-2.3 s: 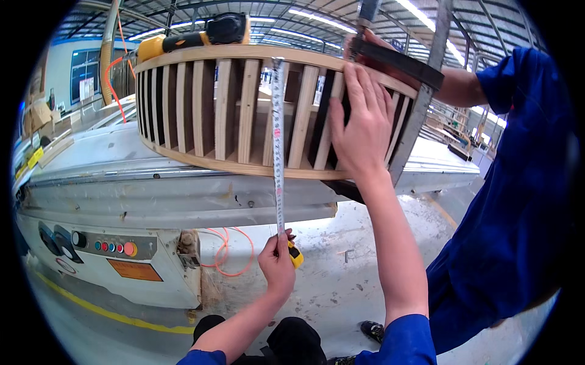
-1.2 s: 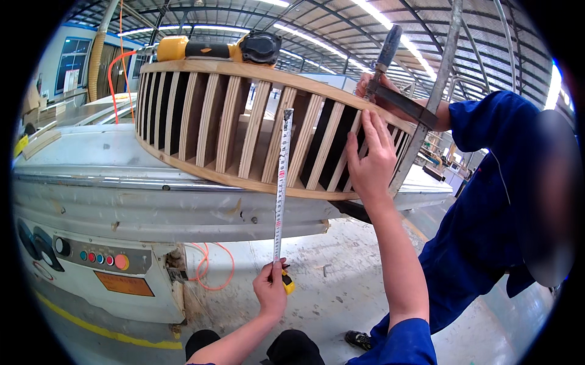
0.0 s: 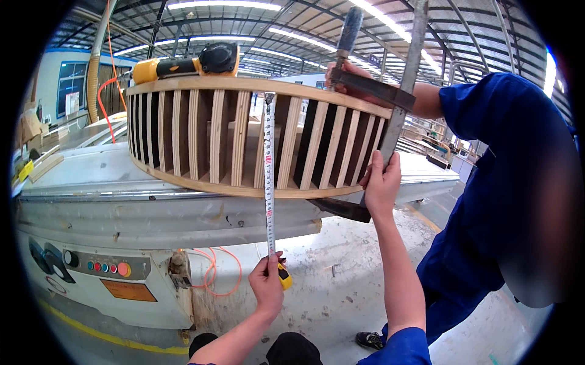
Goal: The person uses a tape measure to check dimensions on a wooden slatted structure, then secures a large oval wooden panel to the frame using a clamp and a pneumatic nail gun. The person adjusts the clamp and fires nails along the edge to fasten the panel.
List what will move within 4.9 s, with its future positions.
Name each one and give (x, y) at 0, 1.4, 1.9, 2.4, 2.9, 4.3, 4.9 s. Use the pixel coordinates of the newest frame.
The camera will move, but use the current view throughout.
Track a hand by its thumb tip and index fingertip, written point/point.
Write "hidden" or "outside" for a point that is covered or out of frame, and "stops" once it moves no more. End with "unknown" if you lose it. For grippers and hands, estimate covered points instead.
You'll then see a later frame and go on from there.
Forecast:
yellow tape measure: (282, 276) (89, 168) (87, 178) (85, 178) (91, 192) hidden outside
large steel F-clamp with blue handle: (397, 97) (402, 99) (402, 106) (402, 115) (399, 155) (394, 68) (394, 74)
left hand: (273, 255)/(281, 255) (80, 152)/(88, 150) (78, 164)/(86, 167) (76, 162)/(84, 172) (78, 182)/(86, 200) (365, 35)/(360, 43) (354, 35)/(353, 44)
right hand: (376, 151)/(376, 161) (382, 155)/(380, 163) (381, 165)/(382, 170) (377, 172)/(378, 176) (376, 197)/(374, 203) (368, 116)/(367, 130) (363, 119)/(369, 129)

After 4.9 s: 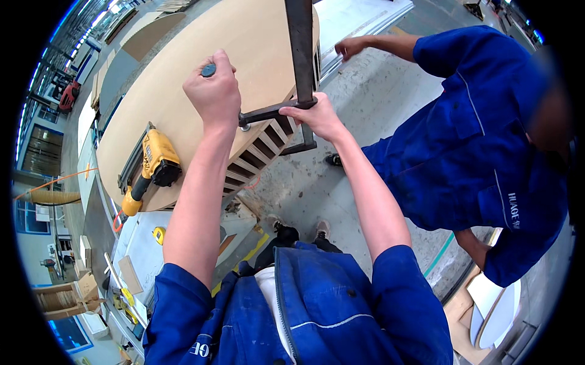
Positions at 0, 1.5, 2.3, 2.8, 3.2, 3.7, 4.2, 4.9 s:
left hand: (222, 49)/(231, 72) (228, 60)/(223, 84) (223, 59)/(224, 82) (233, 73)/(220, 94) (228, 57)/(231, 72) (226, 51)/(226, 78) (204, 92)/(217, 74) (206, 88)/(211, 72)

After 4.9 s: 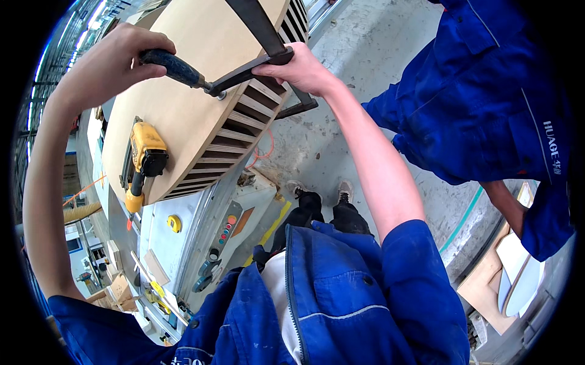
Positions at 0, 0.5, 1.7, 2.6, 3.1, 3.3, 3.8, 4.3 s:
large steel F-clamp with blue handle: (265, 62) (266, 64) (272, 84) (270, 83) (261, 81) (259, 81) (261, 85) (255, 87)
left hand: (161, 67)/(164, 50) (168, 72)/(161, 60) (174, 74)/(162, 74) (173, 79)/(150, 90) (158, 80)/(132, 101) (146, 74)/(134, 108) (112, 82)/(148, 113) (104, 81)/(140, 115)
right hand: (253, 73)/(260, 71) (254, 75)/(260, 76) (260, 92)/(264, 90) (261, 90)/(266, 87) (259, 88)/(265, 86) (261, 87)/(264, 88) (262, 90)/(263, 88) (262, 92)/(266, 92)

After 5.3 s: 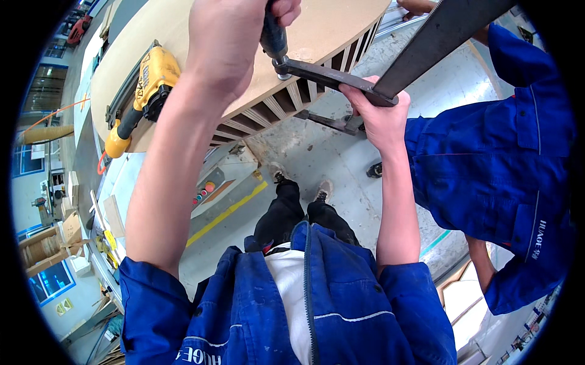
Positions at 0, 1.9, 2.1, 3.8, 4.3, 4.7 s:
right hand: (341, 89)/(342, 85) (308, 102)/(310, 99) (365, 99)/(382, 92) (334, 92)/(335, 98) (336, 93)/(335, 99) (340, 92)/(338, 98)

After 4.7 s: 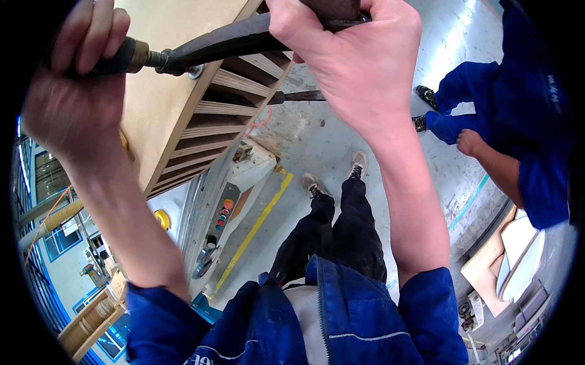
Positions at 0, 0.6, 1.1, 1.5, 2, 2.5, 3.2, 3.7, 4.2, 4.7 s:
large steel F-clamp with blue handle: (288, 24) (285, 24) (281, 25) (261, 30) (255, 21) (243, 20) (265, 24) (272, 26) (281, 31) (284, 26)
right hand: (242, 45)/(246, 57) (243, 43)/(248, 57) (247, 44)/(252, 59) (300, 42)/(318, 26) (211, 85)/(215, 75) (211, 77)/(207, 72) (362, 106)/(359, 89) outside (245, 12)/(272, 10) (246, 11)/(278, 2)

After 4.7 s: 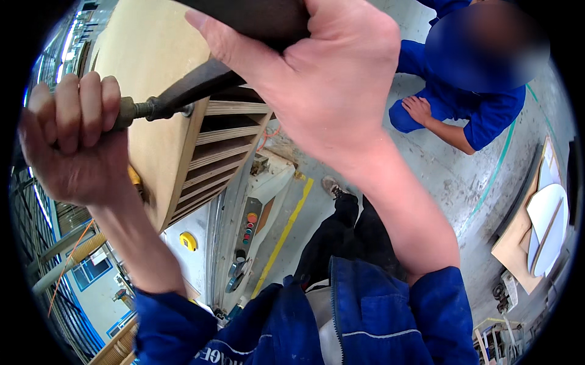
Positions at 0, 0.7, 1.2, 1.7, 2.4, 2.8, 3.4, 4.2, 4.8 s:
large steel F-clamp with blue handle: (251, 53) (282, 50) (266, 43) (279, 49) (265, 54) (270, 52) (244, 36) (164, 29) (123, 42)
right hand: (211, 46)/(239, 28) (258, 108)/(273, 77) (207, 106)/(203, 103) (270, 58)/(292, 31) (228, 42)/(253, 36) (230, 49)/(247, 29) (327, 70)/(343, 52) (195, 114)/(192, 108) (267, 131)/(288, 96)

